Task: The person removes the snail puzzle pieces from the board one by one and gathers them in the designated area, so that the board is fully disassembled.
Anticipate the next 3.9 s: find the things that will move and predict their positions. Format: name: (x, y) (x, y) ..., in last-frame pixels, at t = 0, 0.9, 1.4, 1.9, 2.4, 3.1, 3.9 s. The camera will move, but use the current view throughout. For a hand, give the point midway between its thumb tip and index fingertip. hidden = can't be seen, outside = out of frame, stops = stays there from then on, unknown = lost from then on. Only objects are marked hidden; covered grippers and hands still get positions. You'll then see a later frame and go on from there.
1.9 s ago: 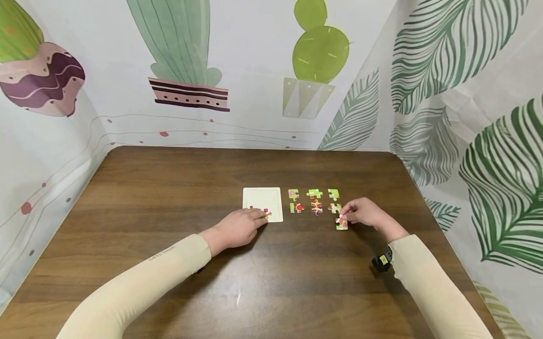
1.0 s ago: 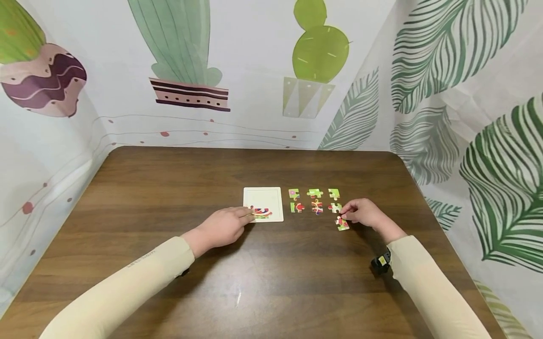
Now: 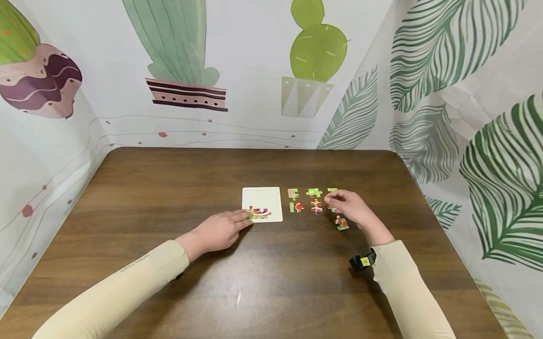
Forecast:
right hand: (327, 199) (287, 205) (271, 207) (267, 208) (265, 209) (266, 211) (272, 210)

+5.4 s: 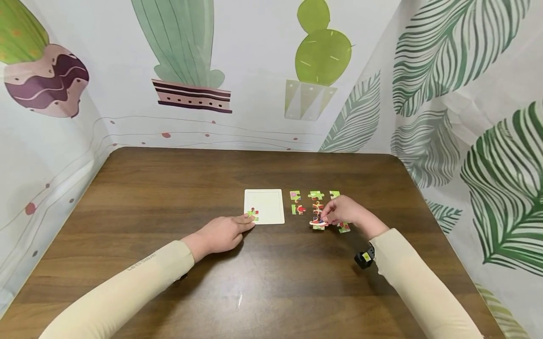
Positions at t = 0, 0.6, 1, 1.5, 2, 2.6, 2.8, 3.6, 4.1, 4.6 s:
right hand: (324, 221) (326, 224) (326, 224) (325, 224) (325, 221) (293, 206) (279, 206) (260, 210) stops

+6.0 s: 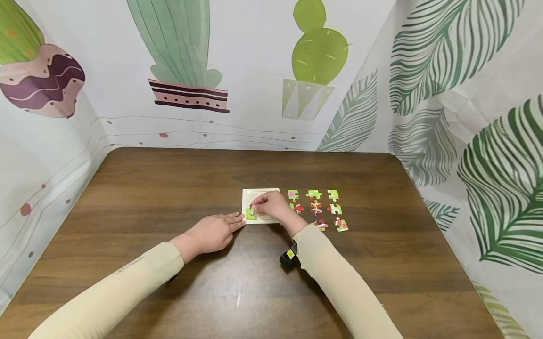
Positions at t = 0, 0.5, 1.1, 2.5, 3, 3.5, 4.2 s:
mostly green corner puzzle piece: (251, 213) (253, 209) (263, 208) (291, 223) (295, 224) (297, 224) hidden
right hand: (254, 208) (255, 205) (266, 204) (294, 218) (298, 220) (300, 220) unknown

